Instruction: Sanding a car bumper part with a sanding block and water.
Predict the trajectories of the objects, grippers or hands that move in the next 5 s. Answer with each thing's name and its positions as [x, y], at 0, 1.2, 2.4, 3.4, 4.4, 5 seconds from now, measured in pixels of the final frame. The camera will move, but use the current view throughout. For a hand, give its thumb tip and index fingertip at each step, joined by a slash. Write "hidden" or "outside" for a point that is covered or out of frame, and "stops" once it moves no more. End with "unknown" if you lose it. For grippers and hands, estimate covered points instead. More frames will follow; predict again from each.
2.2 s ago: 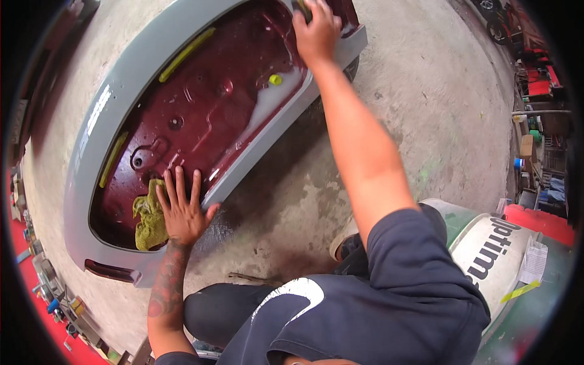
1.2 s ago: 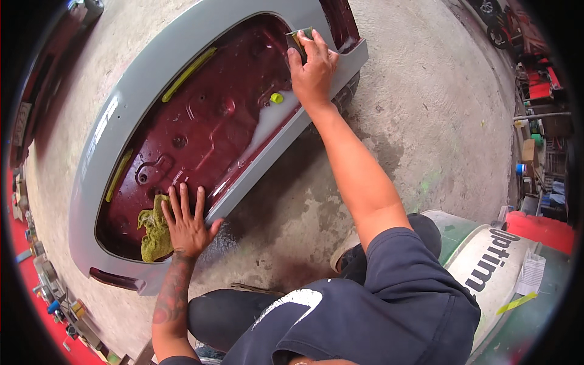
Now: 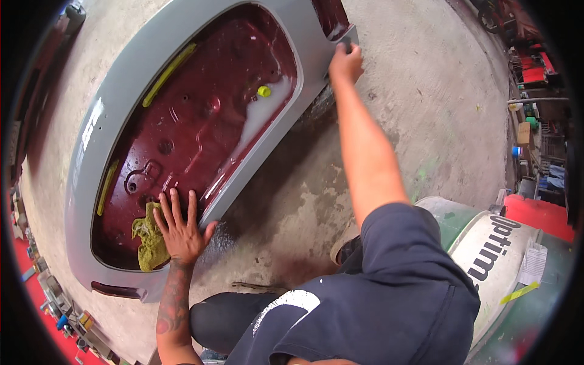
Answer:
sanding block wrapped in sandpaper: [345, 45] [336, 58] [229, 205] [207, 243] [208, 232] [146, 239]
yellow cloth: [150, 239] [150, 239] [150, 239] [144, 269] hidden outside
right hand: [340, 44]/[349, 45] [329, 55]/[340, 57] [231, 206]/[231, 194] [221, 244]/[203, 248] [206, 237]/[196, 228] [66, 170]/[138, 212]

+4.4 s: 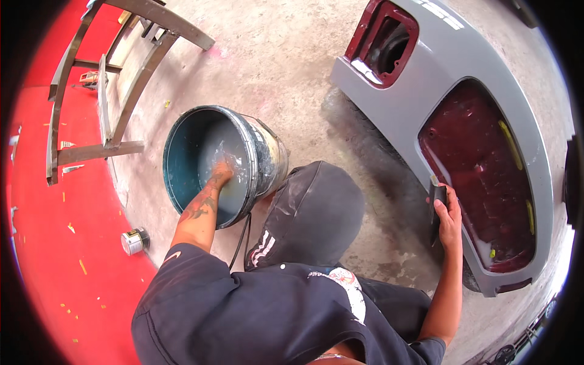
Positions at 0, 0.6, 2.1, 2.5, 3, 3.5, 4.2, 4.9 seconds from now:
sanding block wrapped in sandpaper: [437, 203] [526, 287] [442, 10] [446, 3] [458, 26] [454, 51] [467, 61] [510, 102]
yellow cloth: hidden [178, 126] [492, 12] [492, 12] [479, 34] [488, 41] [521, 82] [520, 77]
left hand: [235, 168]/[228, 156] [182, 116]/[182, 109] [471, 22]/[454, 43] [468, 5]/[451, 16] [472, 27]/[466, 45] [443, 45]/[462, 55] [453, 51]/[473, 61] [494, 91]/[504, 101]
right hand: [436, 201]/[436, 186] [551, 272]/[526, 260] [462, 26]/[463, 9] [446, 11]/[444, 9] [440, 30]/[462, 47] [464, 54]/[476, 58] [498, 92]/[518, 108] [498, 88]/[509, 95]

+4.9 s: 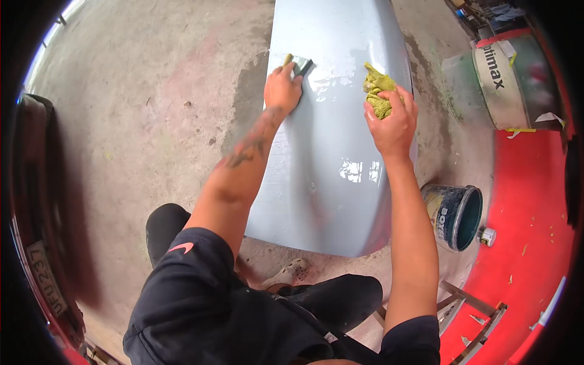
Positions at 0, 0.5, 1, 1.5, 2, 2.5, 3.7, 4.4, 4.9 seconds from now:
sanding block wrapped in sandpaper: [296, 69] [281, 80] [283, 122] [319, 220] [294, 219] [264, 219] [296, 164] [321, 122] [302, 97]
yellow cloth: [379, 91] [380, 91] [382, 87] [333, 197] [357, 177] [356, 175] [343, 143] [376, 119] [377, 117]
left hand: [305, 93]/[302, 77] [288, 96]/[281, 83] [286, 144]/[281, 125] [314, 233]/[310, 216] [287, 227]/[276, 214] [273, 231]/[264, 219] [295, 182]/[293, 161] [312, 140]/[316, 119] [300, 112]/[298, 94]
right hand: [370, 106]/[382, 96] [372, 107]/[386, 95] [370, 103]/[390, 71] [346, 198]/[343, 184] [357, 175]/[361, 166] [358, 172]/[362, 163] [351, 146]/[354, 133] [370, 126]/[384, 115] [365, 125]/[380, 113]

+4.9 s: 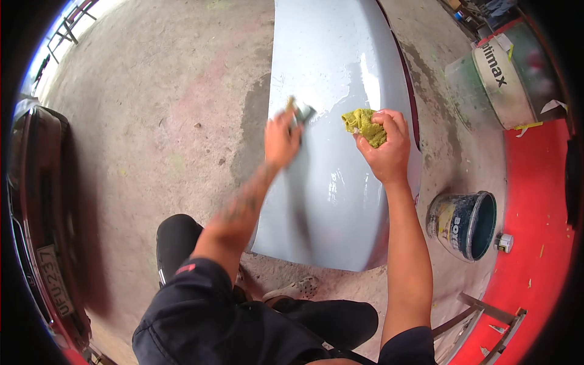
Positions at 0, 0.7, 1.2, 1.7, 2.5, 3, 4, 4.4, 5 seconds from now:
sanding block wrapped in sandpaper: [299, 115] [290, 145] [279, 138] [313, 117] [303, 63] [318, 99] [358, 176] [337, 146] [329, 192]
yellow cloth: [366, 126] [364, 129] [364, 129] [368, 127] [369, 119] [372, 125] [381, 130] stops
left hand: [299, 130]/[296, 112] [292, 164]/[287, 146] [281, 156]/[275, 139] [314, 143]/[311, 124] [314, 84]/[308, 71] [319, 121]/[315, 102] [337, 170]/[344, 149] [326, 163]/[328, 144] [314, 190]/[318, 169]
right hand: [359, 136]/[372, 122] [360, 139]/[372, 125] [360, 138]/[371, 125] [364, 136]/[376, 123] [364, 128]/[380, 116] [365, 133]/[380, 122] [371, 135]/[386, 124] stops

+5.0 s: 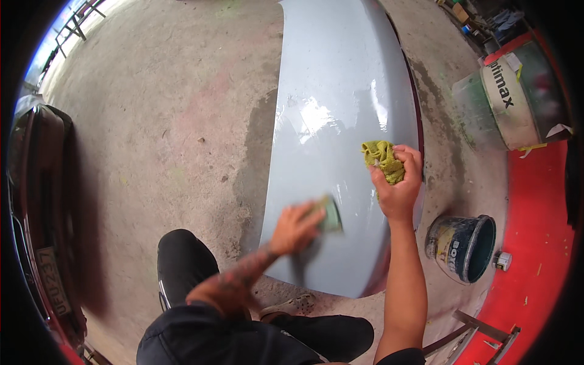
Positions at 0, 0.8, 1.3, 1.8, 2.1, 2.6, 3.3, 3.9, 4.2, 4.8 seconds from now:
sanding block wrapped in sandpaper: [326, 215] [281, 108] [278, 139] [271, 192] [263, 228] [298, 255] [262, 256] [319, 255] [293, 264] [301, 265]
yellow cloth: [383, 161] [376, 153] [355, 153] [348, 216] [349, 209] [355, 208] [353, 205] stops
left hand: [311, 212]/[316, 192] [284, 132]/[279, 117] [280, 159]/[275, 141] [281, 213]/[271, 196] [277, 245]/[270, 229] [294, 266]/[286, 250] [267, 267]/[257, 255] [326, 275]/[316, 260] [315, 280]/[308, 265] [310, 275]/[306, 260]
right hand: [372, 167]/[389, 156] [368, 162]/[385, 151] [356, 162]/[362, 150] [350, 224]/[351, 215] [353, 216]/[355, 209] [355, 213]/[357, 204] [356, 211]/[356, 201] [352, 212]/[354, 203] stops

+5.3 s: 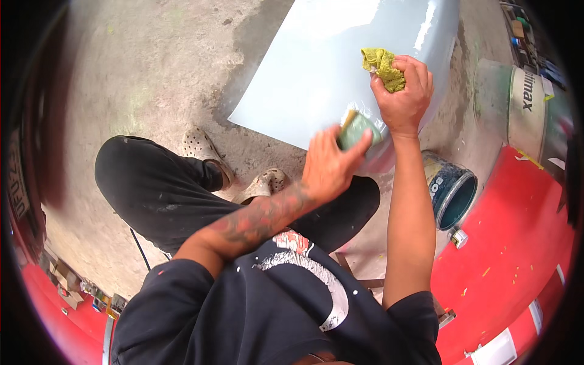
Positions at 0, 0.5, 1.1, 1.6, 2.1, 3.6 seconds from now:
sanding block wrapped in sandpaper: [357, 132] [328, 84] [316, 107] [271, 104] [329, 144] [250, 110]
left hand: [355, 147]/[368, 126] [336, 118]/[348, 93] [318, 126]/[322, 103] [296, 123]/[295, 104] [313, 151]/[324, 131] [251, 130]/[253, 109]

